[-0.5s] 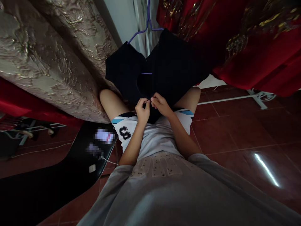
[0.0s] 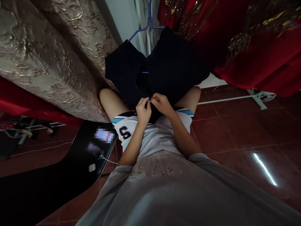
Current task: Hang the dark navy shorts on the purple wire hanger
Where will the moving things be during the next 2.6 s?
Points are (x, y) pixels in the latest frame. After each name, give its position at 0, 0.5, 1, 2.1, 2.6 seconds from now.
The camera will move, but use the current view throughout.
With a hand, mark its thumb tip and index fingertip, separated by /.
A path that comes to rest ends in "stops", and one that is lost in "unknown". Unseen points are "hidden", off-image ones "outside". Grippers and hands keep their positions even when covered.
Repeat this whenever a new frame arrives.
dark navy shorts: (155, 74) (150, 75) (153, 78) (168, 65) (166, 72)
left hand: (149, 101)/(152, 101) (152, 101)/(153, 103) (152, 58)/(152, 53) (119, 80)/(125, 79) (117, 78)/(125, 79)
right hand: (151, 100)/(153, 102) (157, 62)/(156, 73) (153, 52)/(153, 64) (160, 84)/(159, 88) (153, 90)/(154, 95)

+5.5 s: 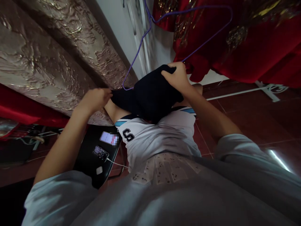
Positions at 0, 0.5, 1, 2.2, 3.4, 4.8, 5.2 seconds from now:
dark navy shorts: (150, 94) (152, 94) (150, 97) (151, 90) (154, 78) (143, 94) (153, 73)
purple wire hanger: (167, 41) (164, 44) (163, 47) (167, 43) (145, 39) (120, 71) (142, 44)
right hand: (161, 73)/(169, 76) (161, 74)/(167, 79) (157, 76)/(161, 79) (173, 70)/(172, 55) (199, 41)/(181, 63) (164, 54)/(166, 56) (204, 27)/(203, 33)

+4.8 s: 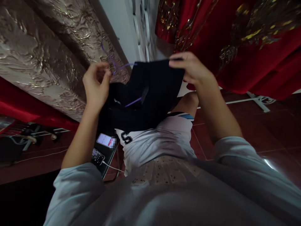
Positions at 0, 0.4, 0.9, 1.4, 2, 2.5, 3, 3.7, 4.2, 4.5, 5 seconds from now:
dark navy shorts: (143, 97) (154, 79) (152, 83) (152, 81) (147, 84) (151, 87) (164, 81) (155, 103) (151, 102) (153, 102) (149, 99)
purple wire hanger: (123, 75) (146, 53) (147, 59) stops
left hand: (114, 72)/(110, 68) (146, 92)/(143, 86) (148, 99)/(145, 96) (144, 104)/(139, 101) (158, 102)/(153, 108) (153, 71)/(151, 73) unknown
right hand: (165, 63)/(167, 65) (200, 43)/(200, 47) (159, 97)/(163, 100) (152, 101)/(154, 107) (152, 58)/(152, 68) (151, 73)/(154, 82) (151, 96)/(152, 101) (153, 84)/(151, 85) (153, 78)/(152, 84) (156, 75)/(163, 84) (164, 76)/(176, 82)

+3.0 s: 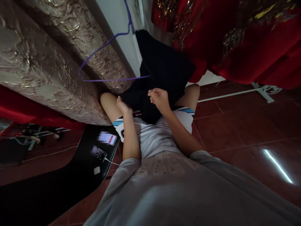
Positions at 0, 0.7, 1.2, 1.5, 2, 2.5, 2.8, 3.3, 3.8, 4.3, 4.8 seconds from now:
dark navy shorts: (162, 75) (153, 99) (149, 98) (152, 98) (147, 95) (141, 94) (148, 84) (153, 79) (149, 79) (152, 69) (143, 118)
purple wire hanger: (125, 58) (125, 58) (125, 58) (125, 58) (125, 58) (144, 54) (138, 44) (136, 39) (134, 40) (121, 30) (120, 81)
right hand: (149, 91)/(151, 97) (150, 79)/(148, 79) (151, 73)/(150, 78) (154, 69)/(162, 78) (162, 70)/(175, 75) (157, 72)/(166, 81) (186, 60)/(194, 33) (195, 36)/(196, 44) (210, 35)/(180, 60) outside/(196, 24) (149, 91)/(143, 69)

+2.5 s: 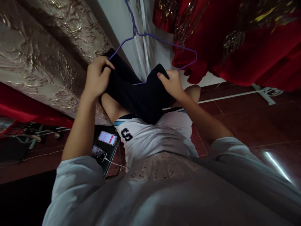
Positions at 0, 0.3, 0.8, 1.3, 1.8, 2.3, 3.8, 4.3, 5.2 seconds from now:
dark navy shorts: (141, 94) (148, 85) (153, 79) (149, 80) (152, 70) (143, 118) (148, 76) (151, 75) (147, 81)
purple wire hanger: (143, 55) (139, 45) (137, 40) (135, 40) (121, 32) (120, 82) (146, 42) stops
left hand: (109, 70)/(111, 68) (116, 70)/(115, 62) (115, 53)/(116, 51) (118, 52)/(115, 58) (115, 50)/(114, 43) (132, 59)/(142, 59) (120, 92)/(127, 89) (142, 104)/(138, 100) (148, 65)/(150, 57)
right hand: (156, 72)/(166, 81) (186, 61)/(194, 35) (195, 37)/(195, 45) (209, 36)/(180, 60) outside/(195, 26) (149, 92)/(143, 70) (147, 95)/(149, 99) (147, 98)/(149, 105) (151, 46)/(150, 63)

